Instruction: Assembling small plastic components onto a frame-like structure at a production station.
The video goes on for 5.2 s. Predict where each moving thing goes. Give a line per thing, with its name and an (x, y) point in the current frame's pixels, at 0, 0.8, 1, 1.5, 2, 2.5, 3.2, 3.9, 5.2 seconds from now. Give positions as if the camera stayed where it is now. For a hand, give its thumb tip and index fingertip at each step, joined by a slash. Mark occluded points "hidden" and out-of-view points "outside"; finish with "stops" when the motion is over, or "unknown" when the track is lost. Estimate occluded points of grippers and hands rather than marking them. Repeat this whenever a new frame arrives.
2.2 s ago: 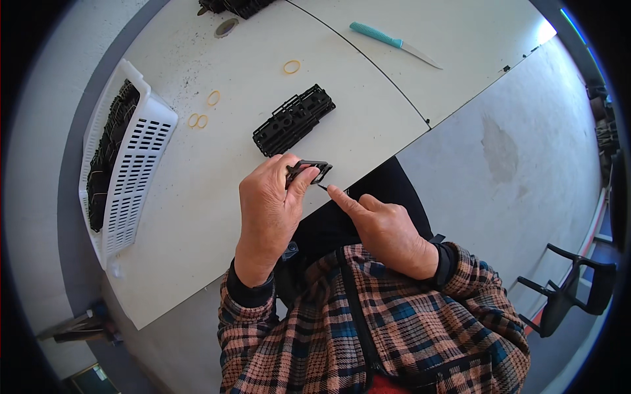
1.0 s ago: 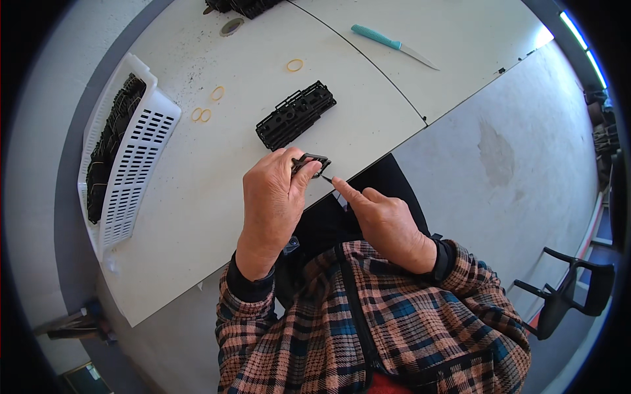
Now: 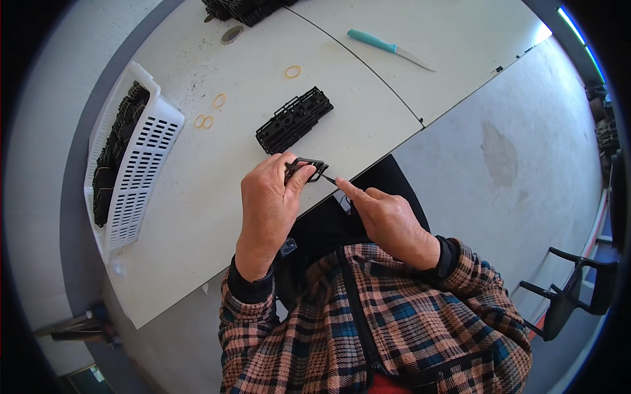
black plastic cut-out frame: (306, 169) (298, 172) (296, 171) (283, 176) (251, 180) (262, 177) (290, 175) (298, 175) (302, 169)
thin black craft knife: (332, 181) (338, 185) (336, 187) (346, 177) (336, 184) (331, 189) (330, 173) (330, 179) (323, 180)
left hand: (311, 167)/(299, 167) (303, 166)/(292, 170) (300, 164)/(289, 168) (281, 169)/(274, 176) (246, 171)/(242, 180) (258, 169)/(257, 177) (290, 174)/(285, 171) (300, 174)/(293, 169) (307, 164)/(295, 166)
right hand: (364, 208)/(339, 178) (366, 209)/(348, 182) (365, 208)/(346, 184) (373, 206)/(354, 180) (368, 209)/(349, 184) (363, 209)/(342, 184) (363, 193)/(340, 170) (357, 198)/(337, 174) (364, 209)/(333, 182)

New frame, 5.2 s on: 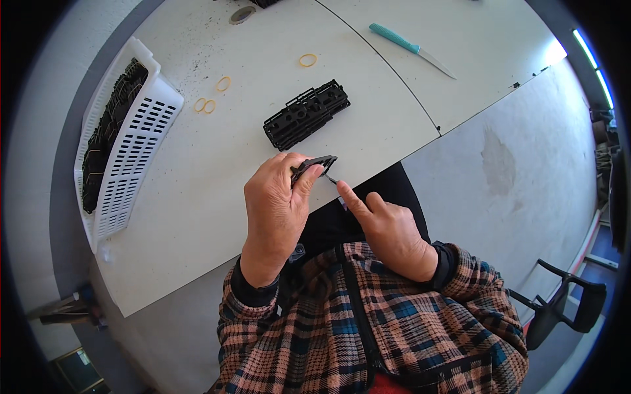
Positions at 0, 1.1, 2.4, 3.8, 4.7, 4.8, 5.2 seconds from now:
black plastic cut-out frame: (313, 167) (261, 191) (187, 148) (197, 155) (206, 129) (207, 127) (213, 123)
thin black craft knife: (334, 181) (392, 85) (407, 68) stops
left hand: (319, 163)/(306, 163) (246, 187)/(249, 185) (154, 168)/(171, 157) (159, 173)/(179, 165) (176, 136)/(192, 128) (180, 134)/(193, 128) (182, 142)/(201, 135)
right hand: (370, 212)/(342, 182) (414, 115)/(401, 89) (274, 277)/(249, 236) (275, 316)/(253, 276) (260, 278)/(251, 275) (261, 275)/(253, 272) (272, 270)/(264, 264)

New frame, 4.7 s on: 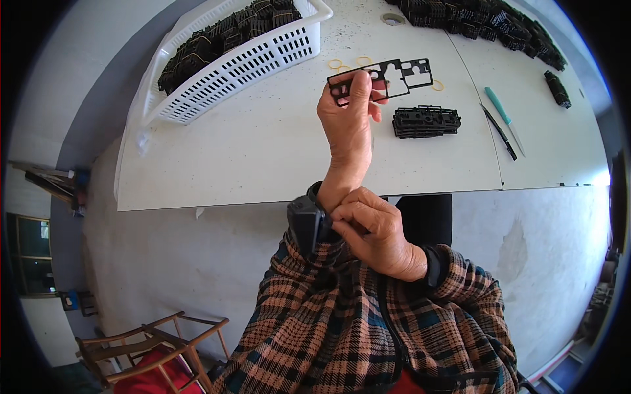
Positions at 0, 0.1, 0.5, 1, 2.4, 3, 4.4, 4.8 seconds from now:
black plastic cut-out frame: (381, 82) (382, 81) (386, 81) (384, 134) (437, 155) (435, 178) (432, 141) (432, 117)
left hand: (356, 69)/(365, 73) (361, 70)/(366, 74) (352, 77)/(368, 83) (356, 113)/(367, 119) (402, 144)/(405, 155) (428, 175)/(429, 176) (415, 142)/(404, 118) (400, 130)/(393, 99)
right hand: (337, 225)/(337, 216) (339, 223)/(340, 214) (347, 224)/(347, 214) (435, 171)/(431, 149) (468, 158)/(462, 145) (456, 154)/(447, 148) (457, 164)/(454, 130) (458, 133)/(451, 106)

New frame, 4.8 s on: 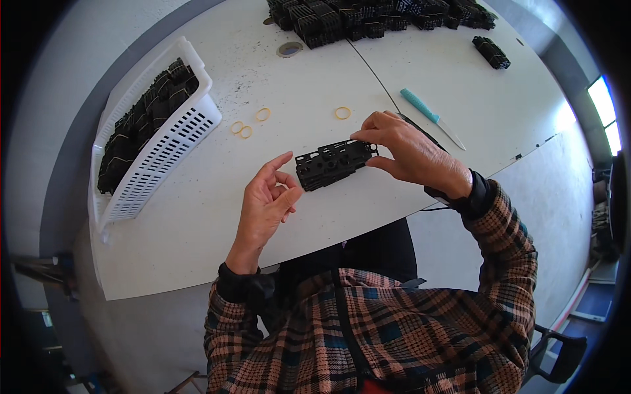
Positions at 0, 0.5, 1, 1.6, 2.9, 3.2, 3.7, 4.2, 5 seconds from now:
left hand: (302, 189)/(291, 154) (308, 188)/(298, 155) (310, 186)/(305, 159) (308, 181)/(304, 162) (334, 169)/(327, 147) (334, 171)/(332, 151) (335, 172)/(334, 148) (336, 168)/(333, 146) (339, 168)/(317, 165)
right hand: (370, 163)/(354, 137) (367, 162)/(349, 140) (364, 164)/(348, 144) (364, 163)/(346, 144) (364, 165)/(345, 146) (363, 168)/(346, 151) (363, 168)/(345, 150) (357, 155)/(350, 143) (356, 155)/(362, 156)

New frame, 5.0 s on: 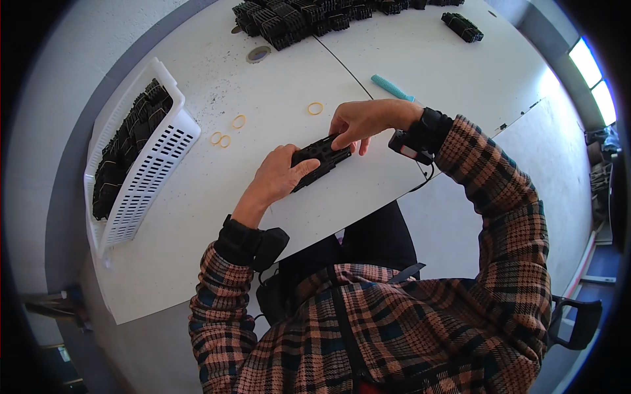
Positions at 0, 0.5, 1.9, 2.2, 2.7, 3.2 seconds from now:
left hand: (320, 162)/(300, 162) (321, 161)/(302, 158) (329, 169)/(311, 164) stops
right hand: (335, 147)/(342, 147) (336, 146)/(337, 144) (345, 155)/(339, 147) (350, 167)/(328, 141) (347, 167)/(331, 153) (352, 169)/(339, 155)

